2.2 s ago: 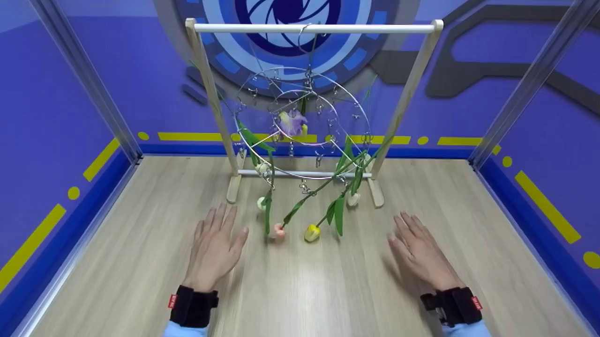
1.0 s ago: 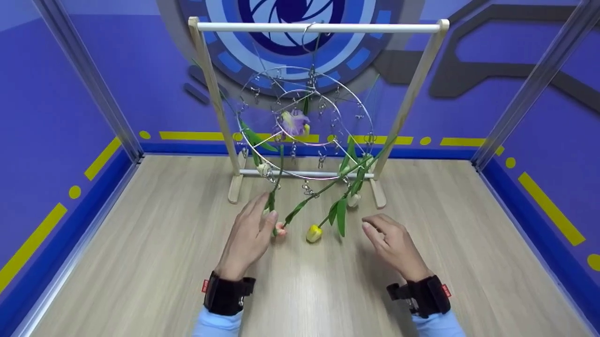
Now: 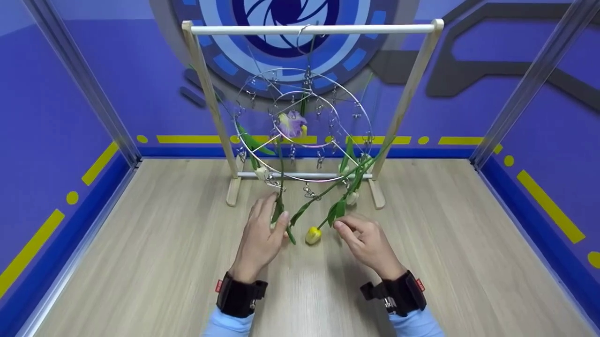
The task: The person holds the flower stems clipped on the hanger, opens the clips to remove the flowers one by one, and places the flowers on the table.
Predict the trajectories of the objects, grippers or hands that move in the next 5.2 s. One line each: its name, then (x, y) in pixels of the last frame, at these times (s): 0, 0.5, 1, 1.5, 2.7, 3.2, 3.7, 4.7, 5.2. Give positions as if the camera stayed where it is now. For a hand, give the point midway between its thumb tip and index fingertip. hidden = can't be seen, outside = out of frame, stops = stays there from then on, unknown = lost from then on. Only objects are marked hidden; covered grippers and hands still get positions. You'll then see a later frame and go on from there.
white tulip: (280, 198) (291, 202) (307, 210) (319, 211) (325, 208) stops
left hand: (286, 205) (297, 208) (305, 211) (310, 213) (315, 192) (318, 191) (319, 194) stops
right hand: (339, 228) (334, 227) (319, 229) (321, 229) (327, 227) (327, 228) (325, 228) (327, 223) (328, 222)

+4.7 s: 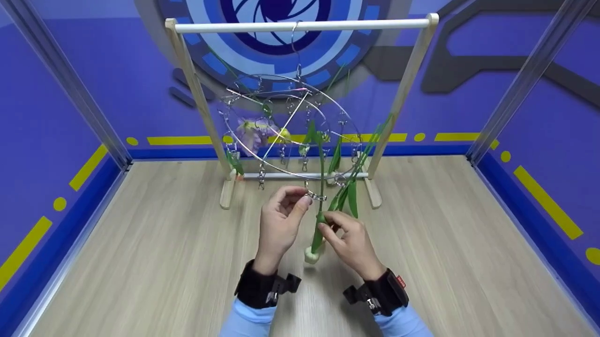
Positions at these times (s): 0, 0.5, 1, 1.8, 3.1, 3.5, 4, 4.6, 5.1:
right hand: (322, 225) (323, 224) (325, 223) (329, 223) (331, 222) (332, 223) (331, 227) (332, 227) (337, 227)

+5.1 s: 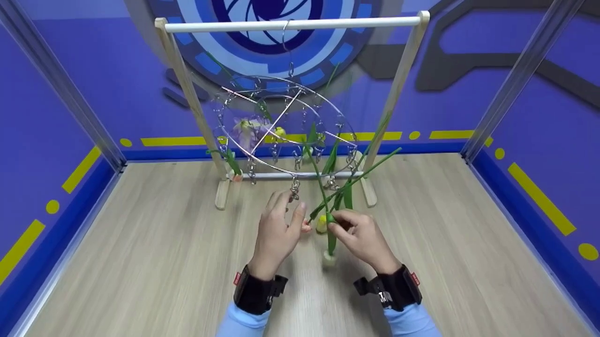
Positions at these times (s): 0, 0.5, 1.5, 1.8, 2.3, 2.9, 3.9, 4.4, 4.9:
white tulip: (327, 211) (341, 211) (369, 209) (379, 207) (397, 202) (409, 205) (416, 215) (416, 219) (417, 224)
left hand: (304, 200) (293, 208) (299, 215) (303, 216) stops
right hand: (331, 226) (345, 227) (372, 223) (381, 221) (398, 216) (410, 218) (418, 224) (419, 226) (418, 229)

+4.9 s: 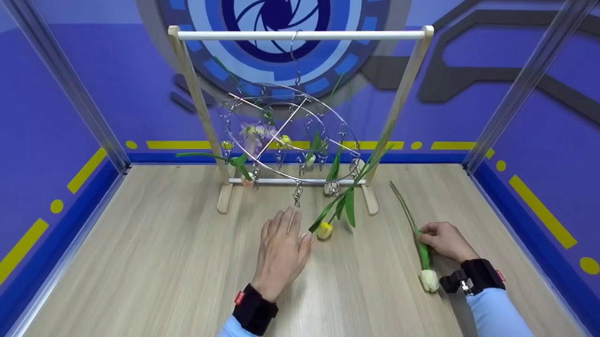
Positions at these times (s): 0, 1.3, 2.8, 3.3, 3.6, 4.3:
pink tulip: (338, 198) (338, 198) (338, 198) (338, 198) (339, 200) (334, 212)
left hand: (308, 226) (307, 225) (320, 210) (329, 206) (334, 209) (332, 212)
right hand: (419, 239) (423, 240) (359, 225) (346, 220) (341, 216) (341, 214)

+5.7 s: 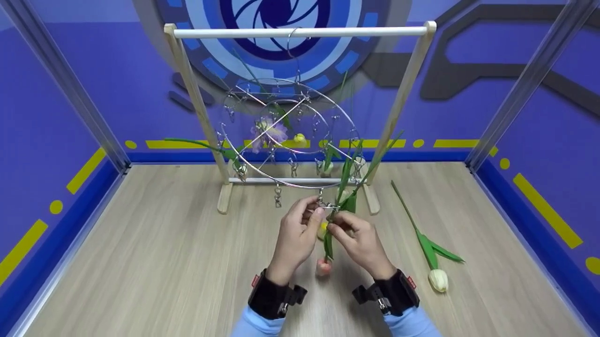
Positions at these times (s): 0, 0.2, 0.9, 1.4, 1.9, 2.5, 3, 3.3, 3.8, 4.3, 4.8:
left hand: (324, 206) (323, 207) (323, 210) (321, 211) (322, 213) (321, 214) (320, 214) stops

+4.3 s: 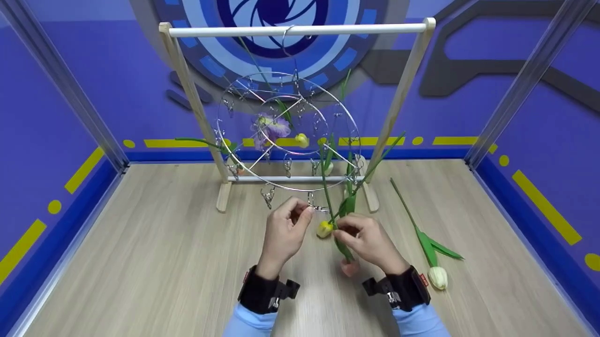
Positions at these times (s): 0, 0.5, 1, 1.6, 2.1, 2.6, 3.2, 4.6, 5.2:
pink tulip: (333, 219) (333, 219) (332, 219) (332, 219) (334, 218) (346, 219) (368, 219) (399, 219) (400, 223)
left hand: (316, 213) (313, 213) (313, 208) (311, 202) (316, 206) (315, 212) (309, 215) (312, 220) (311, 220)
right hand: (337, 235) (337, 236) (338, 236) (338, 236) (338, 235) (348, 234) (371, 232) (401, 230) (401, 234)

